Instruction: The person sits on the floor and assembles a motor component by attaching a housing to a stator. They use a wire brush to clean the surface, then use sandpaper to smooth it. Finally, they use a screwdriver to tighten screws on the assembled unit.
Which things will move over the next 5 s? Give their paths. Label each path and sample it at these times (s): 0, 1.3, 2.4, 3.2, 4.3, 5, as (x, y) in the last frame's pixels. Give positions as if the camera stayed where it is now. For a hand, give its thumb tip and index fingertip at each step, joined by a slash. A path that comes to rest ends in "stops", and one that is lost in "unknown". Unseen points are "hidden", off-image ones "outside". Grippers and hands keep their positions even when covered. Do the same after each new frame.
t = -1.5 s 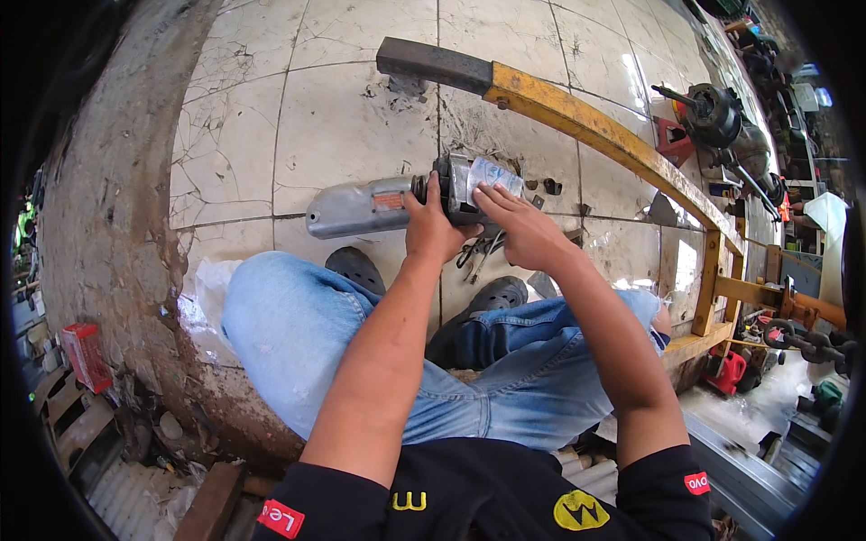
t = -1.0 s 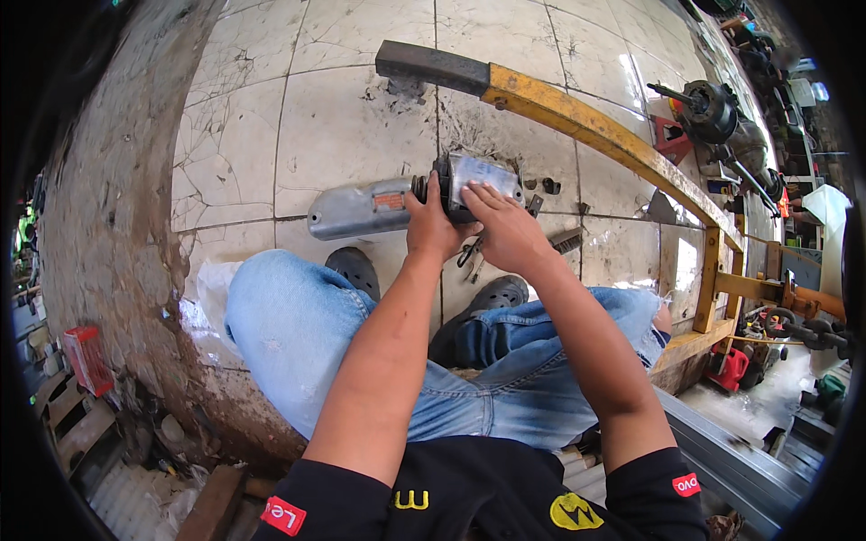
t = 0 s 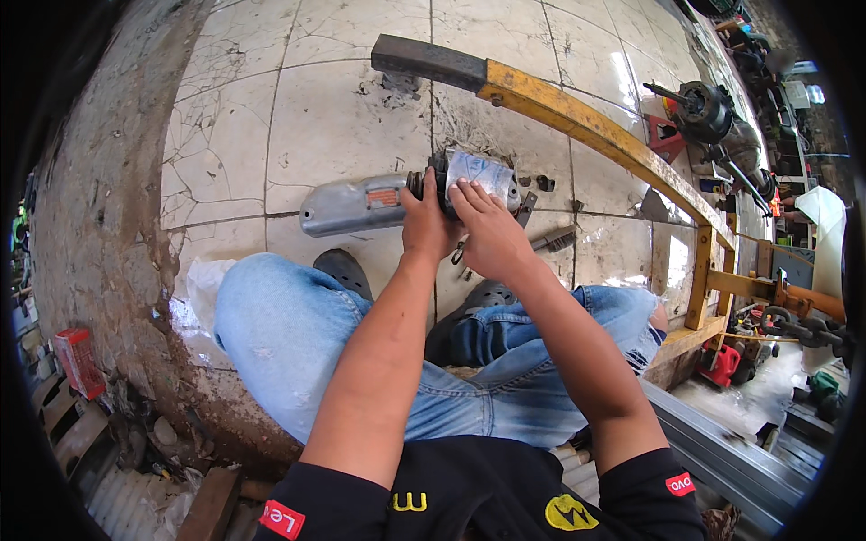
white and blue sandpaper sheet: (479, 176) (487, 170) (499, 179) (494, 178) (485, 169) (478, 159)
right hand: (480, 232)/(464, 184) (496, 227)/(470, 184) (500, 233)/(481, 188) (493, 226)/(477, 192) (500, 221)/(463, 177) (494, 212)/(456, 168)

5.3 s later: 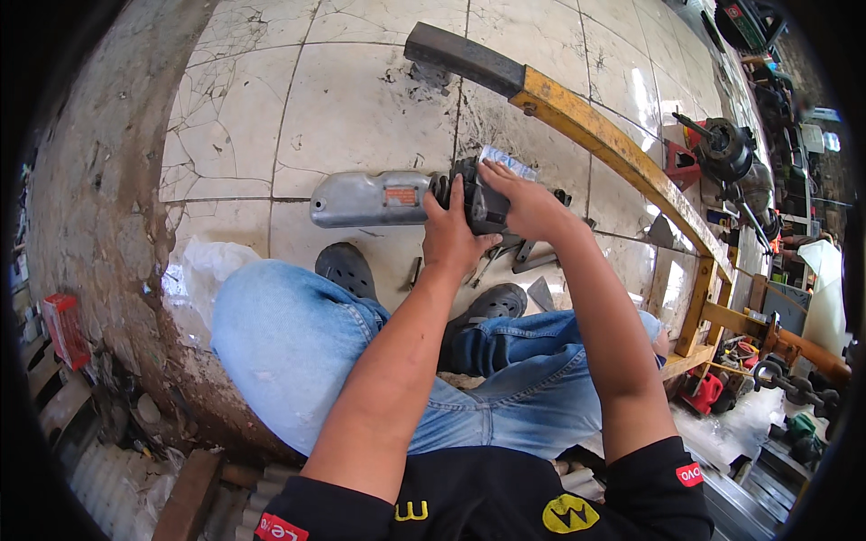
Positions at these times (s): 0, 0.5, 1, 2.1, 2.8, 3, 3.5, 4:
white and blue sandpaper sheet: (507, 165) (501, 184) (490, 177) (507, 166) (509, 164) (506, 176) (507, 170) (501, 160)
right hand: (512, 214)/(482, 168) (508, 218)/(499, 184) (510, 208)/(491, 177) (508, 197)/(490, 172) (503, 196)/(489, 172) (502, 200)/(490, 177) (504, 207)/(489, 177) (505, 197)/(485, 168)

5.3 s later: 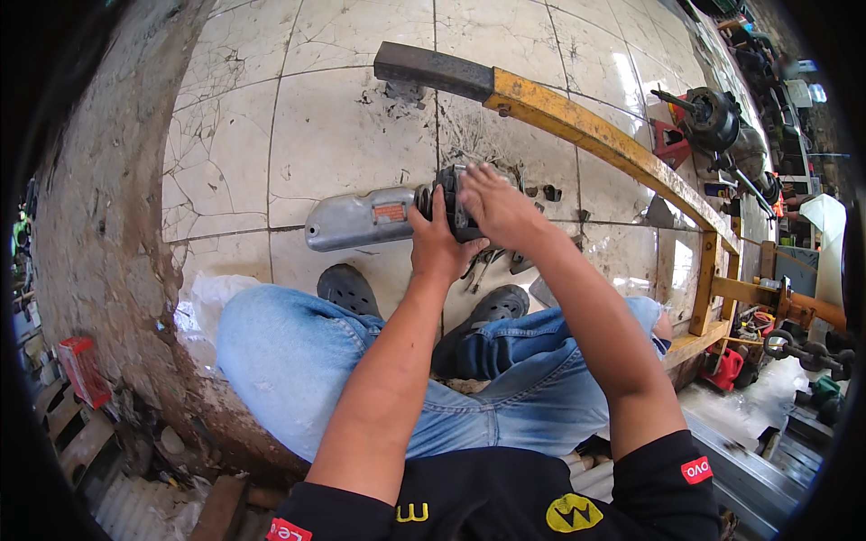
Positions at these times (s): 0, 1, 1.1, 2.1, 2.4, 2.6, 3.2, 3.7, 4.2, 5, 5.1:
white and blue sandpaper sheet: (474, 176) (464, 180) (464, 180) (475, 205) (473, 179) (477, 203) (472, 174) (472, 189) (480, 206) stops
right hand: (463, 192)/(468, 170) (452, 206)/(454, 184) (452, 208)/(454, 185) (466, 229)/(469, 206) (463, 208)/(468, 186) (468, 225)/(471, 199) (462, 195)/(468, 177) (464, 206)/(469, 187) (471, 229)/(473, 204) (477, 235)/(476, 208) (474, 229)/(473, 203)

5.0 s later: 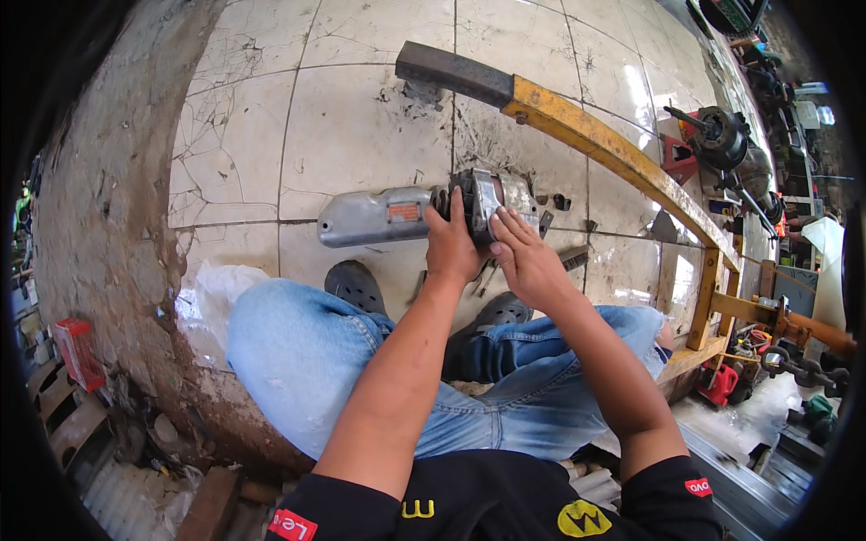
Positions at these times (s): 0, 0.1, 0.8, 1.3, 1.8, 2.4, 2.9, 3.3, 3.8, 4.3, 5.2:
white and blue sandpaper sheet: (501, 214) (501, 208) (504, 208) (522, 207) (541, 207) (506, 204) (505, 203) (507, 202) (506, 207) (494, 209) (500, 195)

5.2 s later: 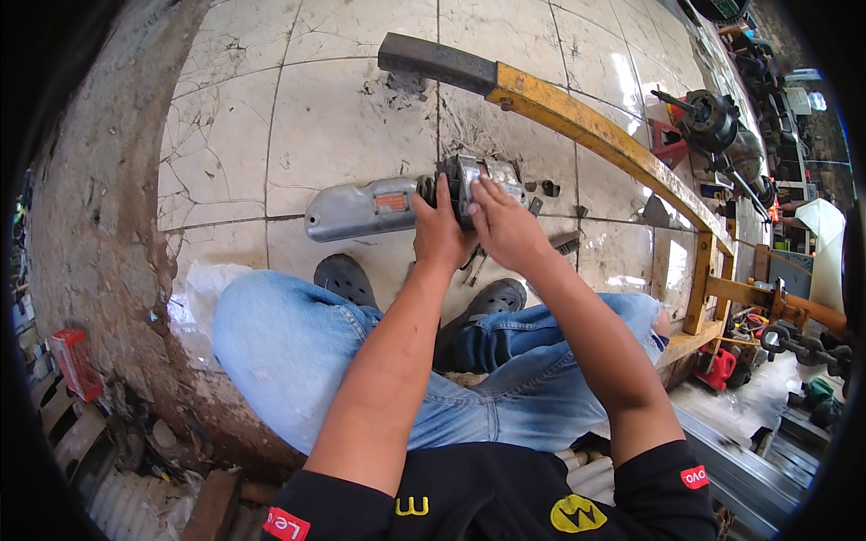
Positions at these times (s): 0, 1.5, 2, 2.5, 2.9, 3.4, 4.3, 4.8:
white and blue sandpaper sheet: (483, 181) (511, 190) (514, 193) (498, 189) (511, 174) (486, 175) (482, 158) (516, 147)
left hand: (478, 220)/(437, 175) (481, 235)/(435, 175) (474, 229)/(432, 173) (469, 227)/(430, 174) (473, 226)/(431, 176) (474, 234)/(435, 176) (482, 235)/(436, 179) (481, 238)/(434, 177)
right hand: (471, 213)/(472, 187) (487, 213)/(487, 190) (478, 220)/(477, 196) (463, 216)/(464, 193) (471, 200)/(472, 182) (471, 193)/(470, 177) (471, 189)/(468, 168) (508, 167)/(507, 157)

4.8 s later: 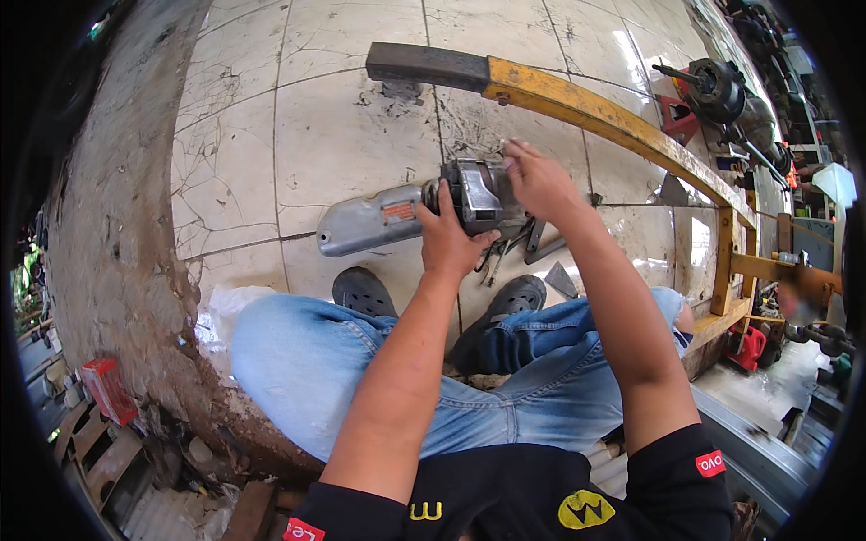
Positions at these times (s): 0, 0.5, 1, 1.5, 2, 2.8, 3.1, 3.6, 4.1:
white and blue sandpaper sheet: (507, 147) (568, 278) (566, 265) stops
thin gray-handled brush: hidden hidden (509, 245) (529, 150) (498, 103) (479, 138) (488, 121) (520, 119) (495, 127)
right hand: (512, 164)/(511, 153) (544, 252)/(551, 250) (505, 252)/(513, 261) (525, 150)/(517, 158) (486, 106)/(486, 114) (479, 133)/(484, 142) (480, 126)/(481, 136) (505, 128)/(505, 130) (494, 134)/(490, 135)

